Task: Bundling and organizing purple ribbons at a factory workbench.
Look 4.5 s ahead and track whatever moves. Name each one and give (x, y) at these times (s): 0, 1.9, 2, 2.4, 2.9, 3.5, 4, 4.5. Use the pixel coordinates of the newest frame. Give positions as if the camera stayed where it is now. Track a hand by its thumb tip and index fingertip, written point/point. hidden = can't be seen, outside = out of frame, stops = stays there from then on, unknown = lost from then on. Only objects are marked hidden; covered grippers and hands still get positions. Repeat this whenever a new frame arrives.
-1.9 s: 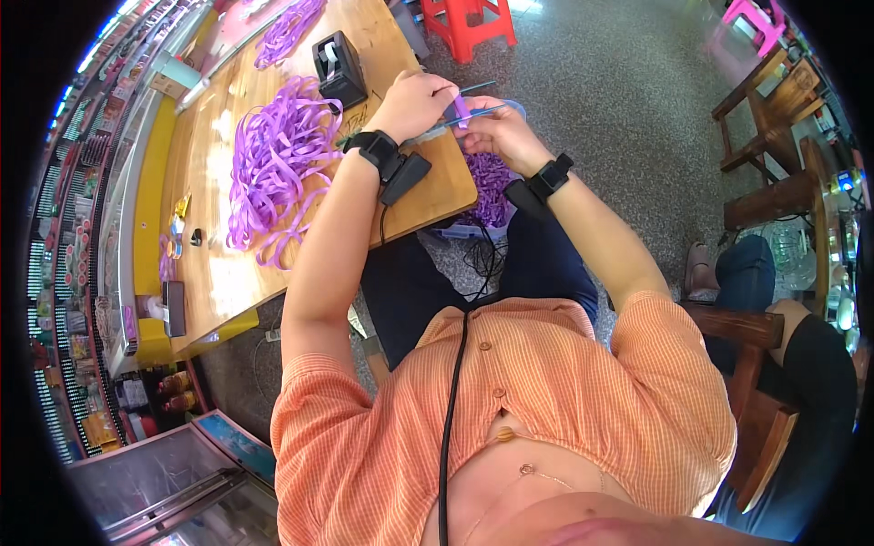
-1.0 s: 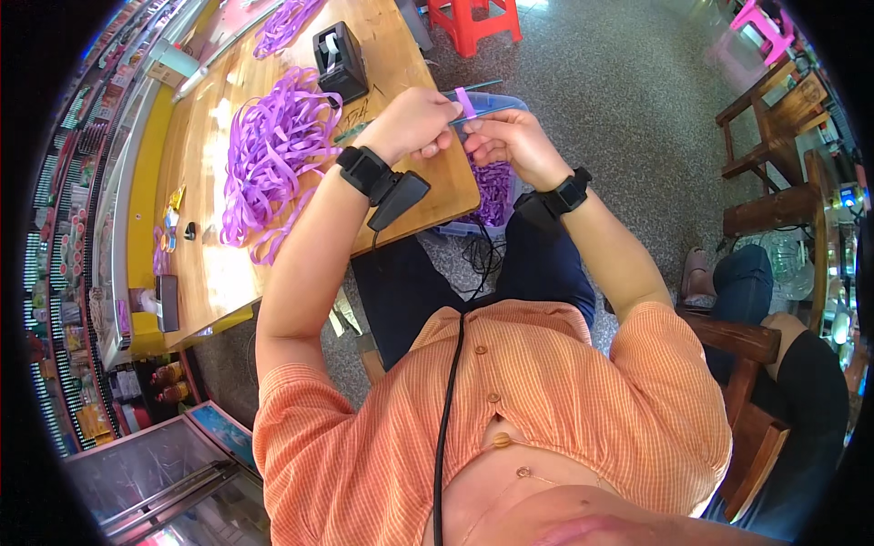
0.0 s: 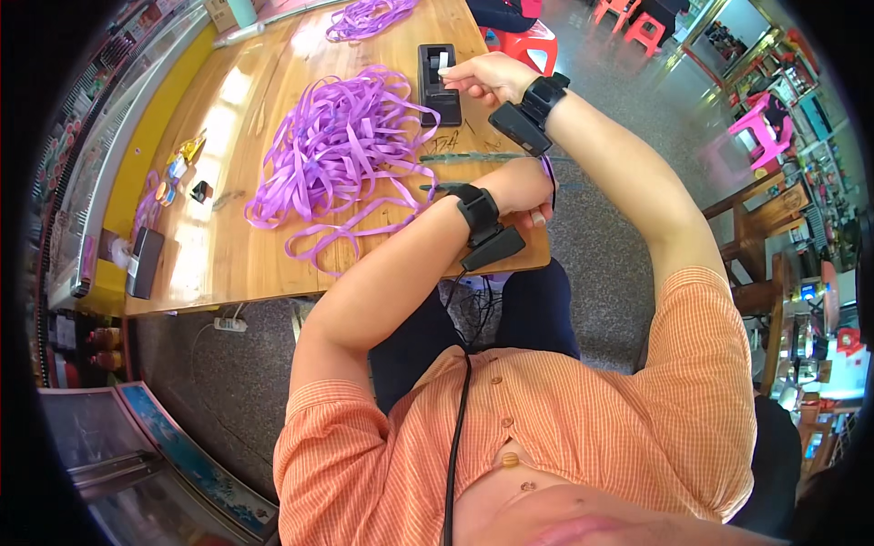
right hand: (440, 75)/(447, 84) (544, 169)/(549, 166) (544, 169)/(550, 165) (547, 167)/(560, 153) (546, 168)/(531, 170) (563, 171)/(545, 172) (534, 170)/(512, 169) (553, 157)/(523, 164)

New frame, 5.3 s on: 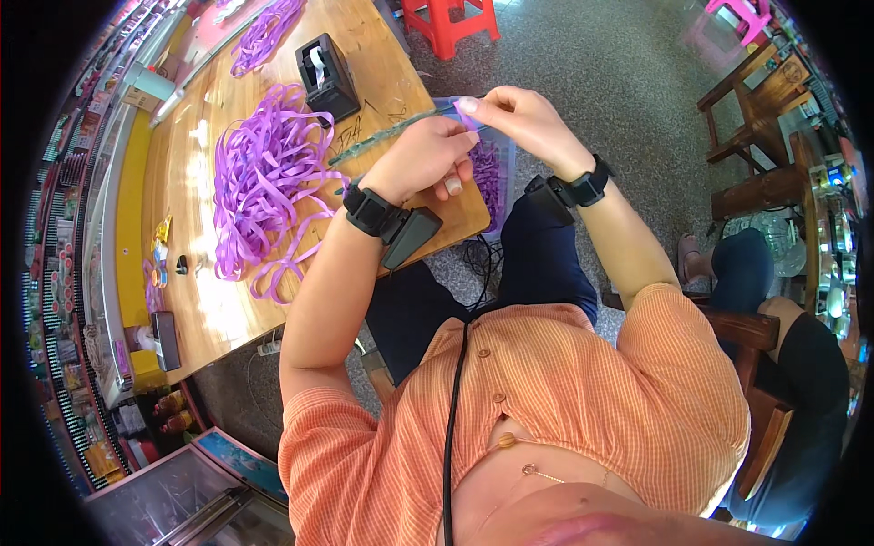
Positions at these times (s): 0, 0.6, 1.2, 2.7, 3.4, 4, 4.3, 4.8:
right hand: (467, 107)/(483, 119) (475, 111)/(479, 115) (477, 101)/(441, 126) (485, 163)/(483, 142) (501, 197)/(497, 187) (516, 200)/(512, 188) (545, 154)/(538, 138) (451, 218)/(441, 202)

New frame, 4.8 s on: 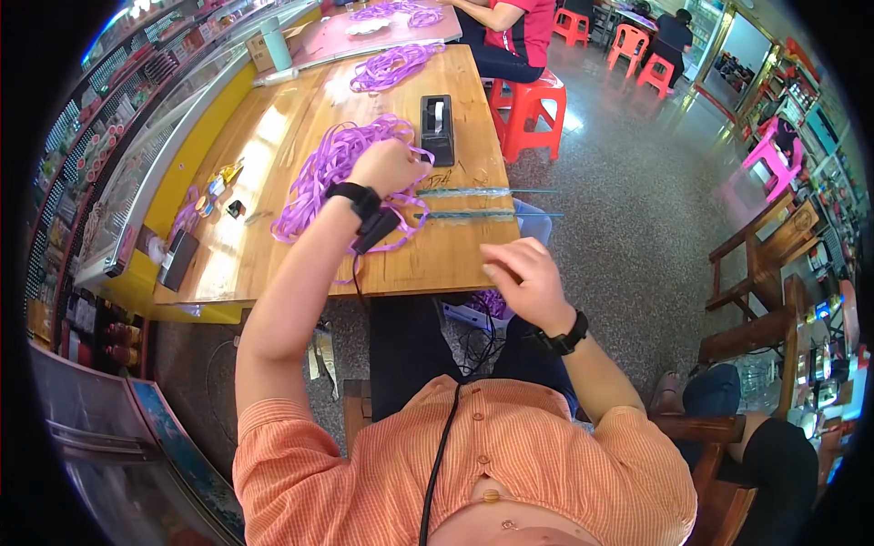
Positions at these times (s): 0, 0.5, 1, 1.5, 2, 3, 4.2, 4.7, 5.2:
purple ribbon: hidden (374, 94) (494, 161) (500, 167) (519, 161) (551, 224) (586, 219) (580, 224) (545, 197)
left hand: (426, 167)/(411, 167) (383, 50)/(393, 52) (523, 141)/(518, 136) (369, 181)/(369, 169) (325, 147)/(332, 120) (417, 196)/(424, 187) (598, 188)/(603, 201) (574, 214)/(571, 213) (533, 188)/(532, 187)
right hand: (496, 267)/(494, 252) (492, 266)/(487, 256) (493, 175)/(491, 142) (528, 169)/(517, 172) (557, 161)/(543, 158) (599, 171)/(583, 167) (603, 209)/(599, 193) (585, 204)/(577, 193) (549, 186)/(539, 176)

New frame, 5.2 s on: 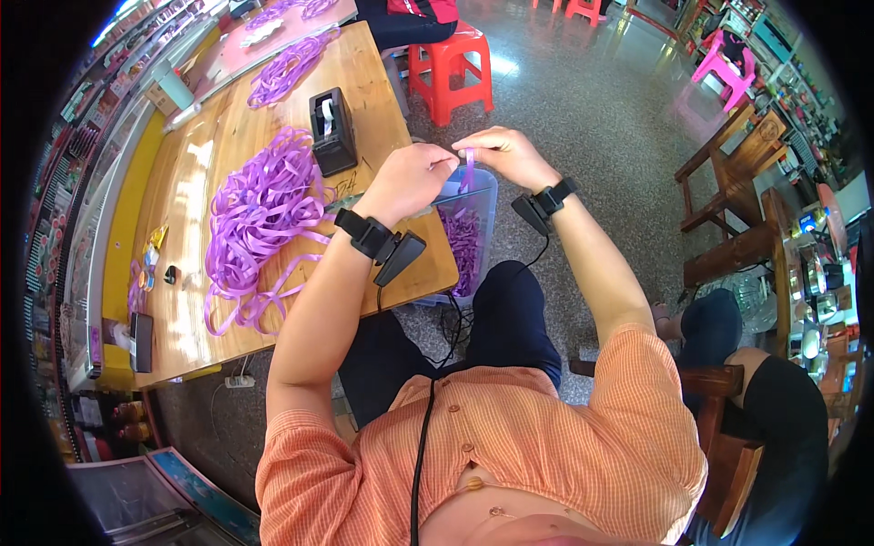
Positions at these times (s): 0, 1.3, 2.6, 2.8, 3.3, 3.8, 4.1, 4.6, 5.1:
purple ribbon: (470, 169) (464, 251) (471, 256) (470, 256) (478, 263) (482, 268) (508, 266) (445, 148) (453, 182)
left hand: (451, 166)/(451, 164) (440, 181)/(449, 168) (489, 313)/(489, 323) (493, 312)/(494, 321) (507, 365)/(503, 366) (520, 376)/(521, 380) (520, 336)/(529, 320) (433, 139)/(430, 137) (449, 166)/(444, 168)
right hand: (473, 155)/(459, 147) (470, 323)/(470, 333) (454, 198)/(445, 202) (447, 189)/(439, 191) (455, 204)/(450, 210) (500, 285)/(480, 263) (507, 242)/(481, 236) (433, 109)/(421, 108) (463, 193)/(457, 197)

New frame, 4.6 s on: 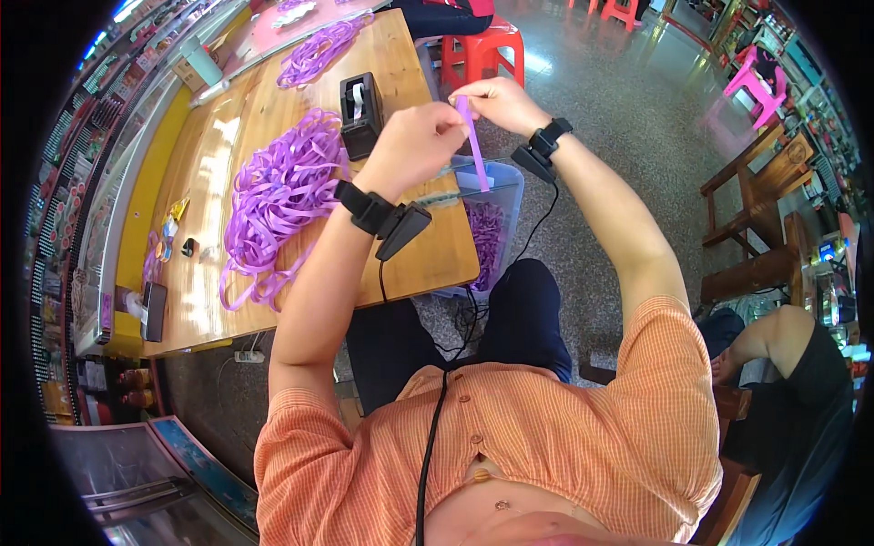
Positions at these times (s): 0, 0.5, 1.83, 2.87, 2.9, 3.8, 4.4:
purple ribbon: (474, 141) (479, 176) (490, 217) (477, 159) (479, 159) (479, 180) (480, 179)
left hand: (463, 131)/(459, 129) (477, 159)/(471, 161) (477, 158)/(471, 161) (472, 145)/(469, 148) (475, 146)/(471, 149) (474, 157)/(466, 164) (473, 152)/(469, 161)
right hand: (464, 101)/(452, 98) (489, 188)/(482, 190) (506, 288)/(493, 278) (470, 140)/(465, 132) (472, 140)/(467, 132) (478, 205)/(472, 208) (481, 205)/(476, 209)

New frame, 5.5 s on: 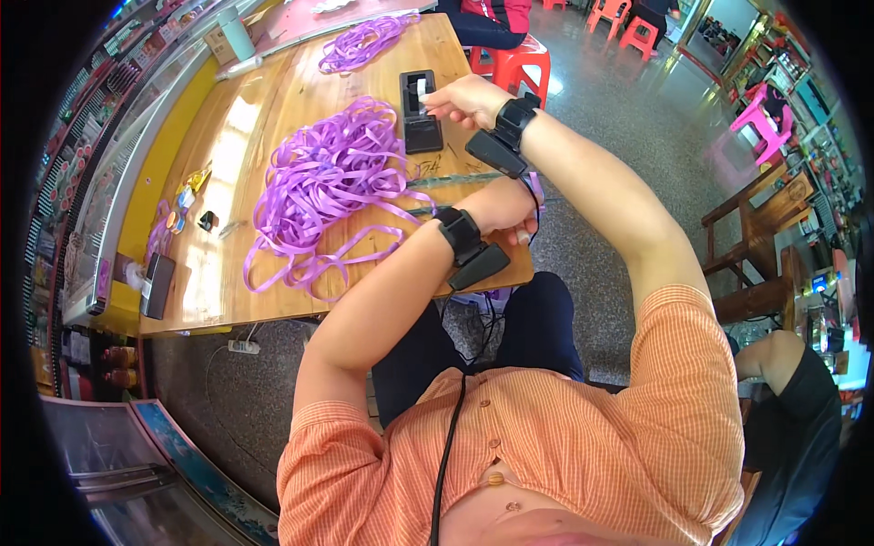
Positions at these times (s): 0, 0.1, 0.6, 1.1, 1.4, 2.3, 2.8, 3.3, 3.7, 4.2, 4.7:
right hand: (420, 99)/(429, 109) (417, 101)/(426, 109) (421, 106)/(427, 115) (433, 140)/(443, 149) (526, 164)/(530, 170) (550, 178)/(556, 175) (542, 185)/(521, 191) (548, 181)/(532, 187) (526, 187)/(506, 188) (550, 167)/(522, 183) (537, 174)/(545, 189)

